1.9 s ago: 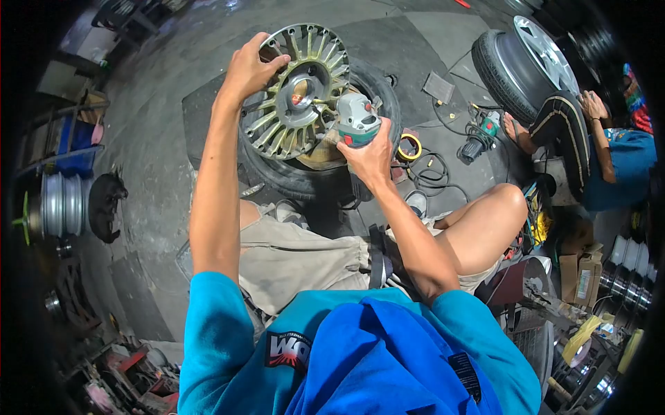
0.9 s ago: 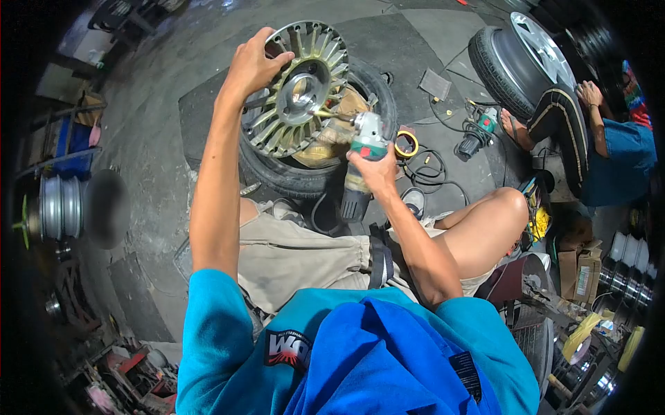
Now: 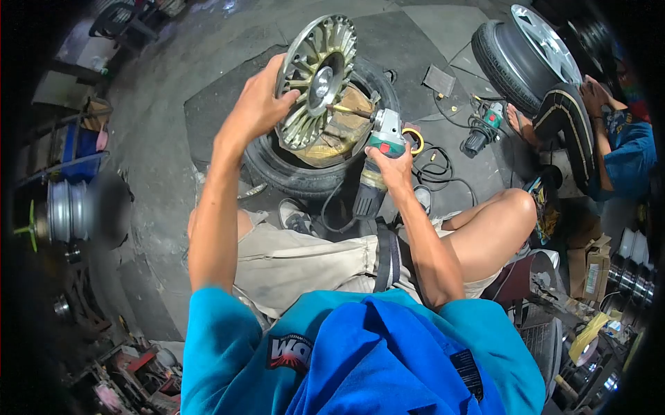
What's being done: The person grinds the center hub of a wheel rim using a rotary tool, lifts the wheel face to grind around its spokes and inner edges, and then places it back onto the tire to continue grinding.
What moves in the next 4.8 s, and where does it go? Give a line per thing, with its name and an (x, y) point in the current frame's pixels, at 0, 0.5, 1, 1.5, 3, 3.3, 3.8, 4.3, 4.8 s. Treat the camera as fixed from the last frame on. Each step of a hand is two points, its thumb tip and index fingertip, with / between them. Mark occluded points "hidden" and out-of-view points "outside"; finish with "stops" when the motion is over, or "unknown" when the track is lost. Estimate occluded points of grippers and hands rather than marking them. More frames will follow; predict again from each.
silver and gold multi-spoke wheel face: (319, 82) (302, 102) (294, 96) (294, 96) (300, 97) (300, 96) (300, 95) (292, 94) (294, 93)
green and grey angle grinder with long bit: (381, 159) (388, 166) (368, 163) (370, 161) (368, 167) (363, 169) (358, 164) (371, 149) (369, 144)
left hand: (301, 90)/(298, 58) (272, 65)/(274, 45) (256, 61)/(251, 54) (259, 60)/(255, 53) (277, 54)/(273, 44) (277, 54)/(273, 45) (276, 53)/(268, 45) (264, 56)/(256, 49) (268, 55)/(262, 50)
right hand: (367, 150)/(394, 140) (377, 156)/(398, 144) (363, 150)/(362, 150) (365, 148)/(363, 149) (354, 162)/(386, 147) (348, 164)/(375, 149) (342, 162)/(372, 141) (357, 145)/(387, 130) (352, 139)/(387, 127)

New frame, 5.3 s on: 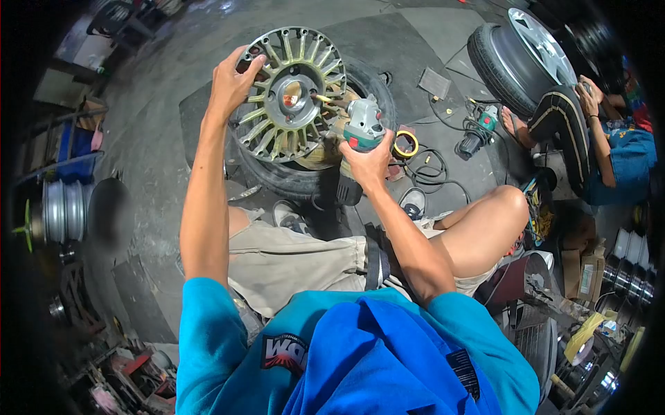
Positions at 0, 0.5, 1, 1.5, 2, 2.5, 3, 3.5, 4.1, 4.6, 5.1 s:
silver and gold multi-spoke wheel face: (291, 94) (291, 95) (291, 95) (292, 95) (296, 95) (303, 96) (307, 94) (308, 93) (315, 93) (285, 110) (289, 107)
green and grey angle grinder with long bit: (359, 145) (360, 145) (364, 142) (362, 143) (366, 142) (372, 146) (371, 143) (373, 150) (373, 165) (392, 165) (361, 142)
left hand: (264, 57)/(259, 50) (264, 57)/(260, 49) (263, 58)/(259, 49) (268, 56)/(261, 47) (278, 53)/(271, 44) (296, 52)/(287, 38) (299, 52)/(291, 39) (292, 50)/(281, 38) (276, 98)/(280, 43) (261, 66)/(265, 42) (272, 73)/(271, 41)
right hand: (343, 142)/(376, 130) (343, 144)/(377, 129) (345, 141)/(380, 125) (344, 140)/(379, 123) (348, 141)/(382, 122) (353, 144)/(387, 125) (354, 140)/(388, 124) (357, 147)/(391, 134) (359, 160)/(381, 143) (378, 159)/(398, 139) (346, 136)/(379, 124)

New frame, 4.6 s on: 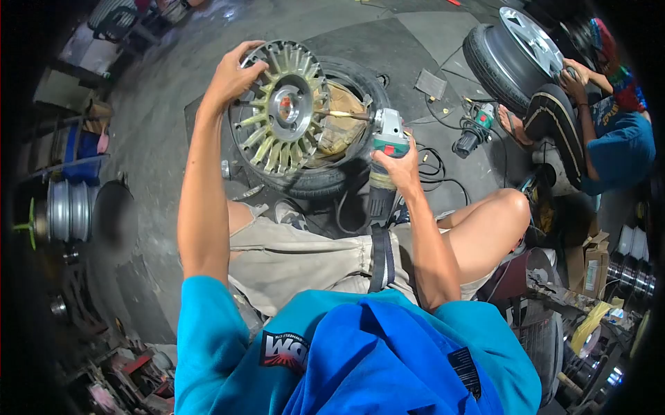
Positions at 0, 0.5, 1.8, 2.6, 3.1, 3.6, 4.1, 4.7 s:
green and grey angle grinder with long bit: (388, 159) (357, 137) (346, 152) (352, 144) (364, 134) (362, 159) (359, 160) (357, 135)
left hand: (261, 66)/(266, 45) (272, 72)/(271, 44) (270, 74)/(270, 47) (271, 72)/(270, 43) (273, 72)/(272, 42) (270, 74)/(268, 45) (269, 72)/(268, 42) (253, 69)/(253, 55)
right hand: (373, 153)/(393, 135) (342, 132)/(374, 120) (330, 145)/(361, 136) (336, 137)/(368, 124) (346, 134)/(380, 114) (346, 159)/(372, 138) (343, 160)/(370, 139) (339, 134)/(375, 116)

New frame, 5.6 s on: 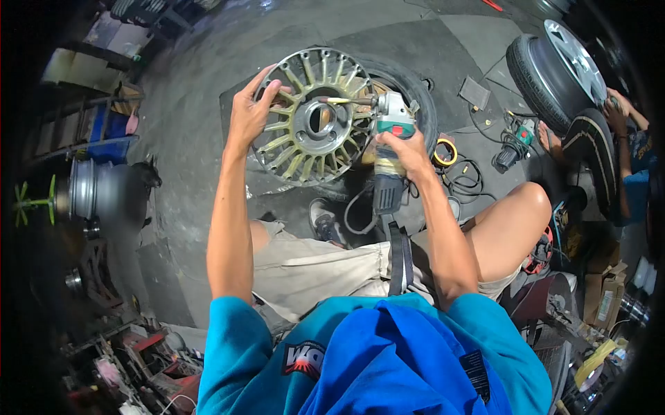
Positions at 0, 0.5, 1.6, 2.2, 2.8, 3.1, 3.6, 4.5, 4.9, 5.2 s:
silver and gold multi-spoke wheel face: (316, 116) (331, 113) (323, 112) (344, 133) (352, 122) (352, 122) (354, 119) (339, 119) stops
green and grey angle grinder with long bit: (393, 147) (417, 140) (434, 151) (430, 147) (434, 155) (449, 144) (454, 124) (465, 126) (462, 127) (454, 121)
left hand: (278, 81)/(278, 68) (313, 70)/(313, 52) (264, 87)/(271, 86) (301, 159)/(306, 164) (354, 168)/(369, 191) (404, 147)/(401, 159) (383, 172)/(378, 130) (379, 158)/(353, 112) (373, 135)/(344, 123) (366, 133)/(346, 122)
right hand: (379, 137)/(385, 127) (401, 136)/(420, 116) (427, 131)/(426, 133) (448, 122)/(421, 124) (432, 129)/(421, 135) (433, 133)/(437, 129) (441, 111)/(445, 108) (458, 103)/(461, 106) (454, 105)/(458, 106) (444, 97)/(449, 98)

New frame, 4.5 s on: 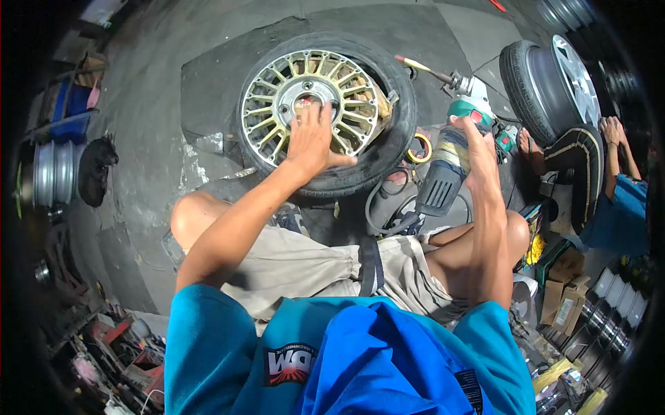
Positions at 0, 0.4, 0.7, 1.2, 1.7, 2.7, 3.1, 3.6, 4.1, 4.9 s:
silver and gold multi-spoke wheel face: (310, 109) (309, 107) (311, 107) (335, 98) (330, 102) stops
green and grey angle grinder with long bit: (457, 143) (454, 143) (447, 136) (455, 137) (431, 153) (411, 152) (407, 150) (406, 153) (416, 150) (422, 145)
left hand: (350, 157)/(326, 103) (347, 130)/(314, 111) (339, 126)/(317, 110) (357, 117)/(338, 104) (403, 151)/(383, 137) (419, 124)/(406, 145) (415, 124)/(405, 145) (416, 127)/(409, 147) (418, 122)/(410, 145) (423, 111)/(417, 134)
right hand: (455, 117)/(456, 119) (451, 118)/(453, 117) (442, 109)/(445, 107) (457, 109)/(451, 111) (417, 138)/(422, 128) (401, 138)/(406, 129) (396, 137)/(402, 127) (395, 139)/(413, 130) (401, 135)/(422, 120) (408, 124)/(428, 113)

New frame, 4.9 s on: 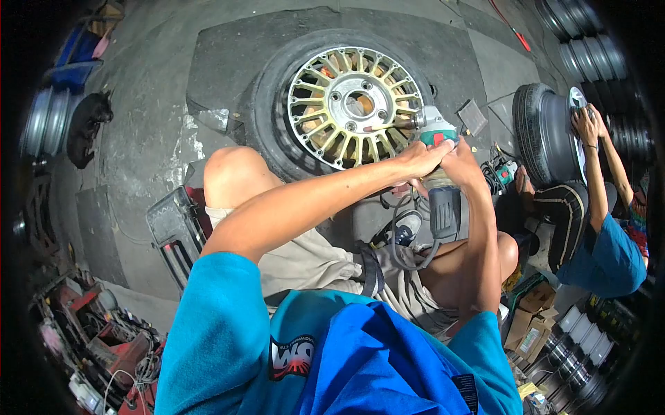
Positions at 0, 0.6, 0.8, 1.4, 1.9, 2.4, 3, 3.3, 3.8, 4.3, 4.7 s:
green and grey angle grinder with long bit: (441, 169) (421, 179) (408, 184) (409, 187) (400, 185) (396, 188) (392, 185) (390, 185) (383, 184) (380, 183) (376, 180)
left hand: (455, 141)/(438, 158) (440, 160)/(429, 169) (430, 167)/(418, 178) (433, 174)/(418, 177) (424, 168)/(408, 176) (423, 173)/(408, 179) (416, 171)/(396, 172) (409, 176)/(395, 173) (406, 176)/(390, 168) (401, 174)/(382, 167) (397, 169)/(383, 165)
right hand: (433, 147)/(450, 139) (412, 161)/(425, 154) (400, 166)/(417, 160) (402, 169)/(421, 160) (394, 164)/(407, 158) (391, 168)/(409, 159) (387, 167)/(420, 165) (382, 167)/(411, 161) (374, 167)/(411, 164) (370, 166)/(402, 159) (365, 165)/(403, 158)

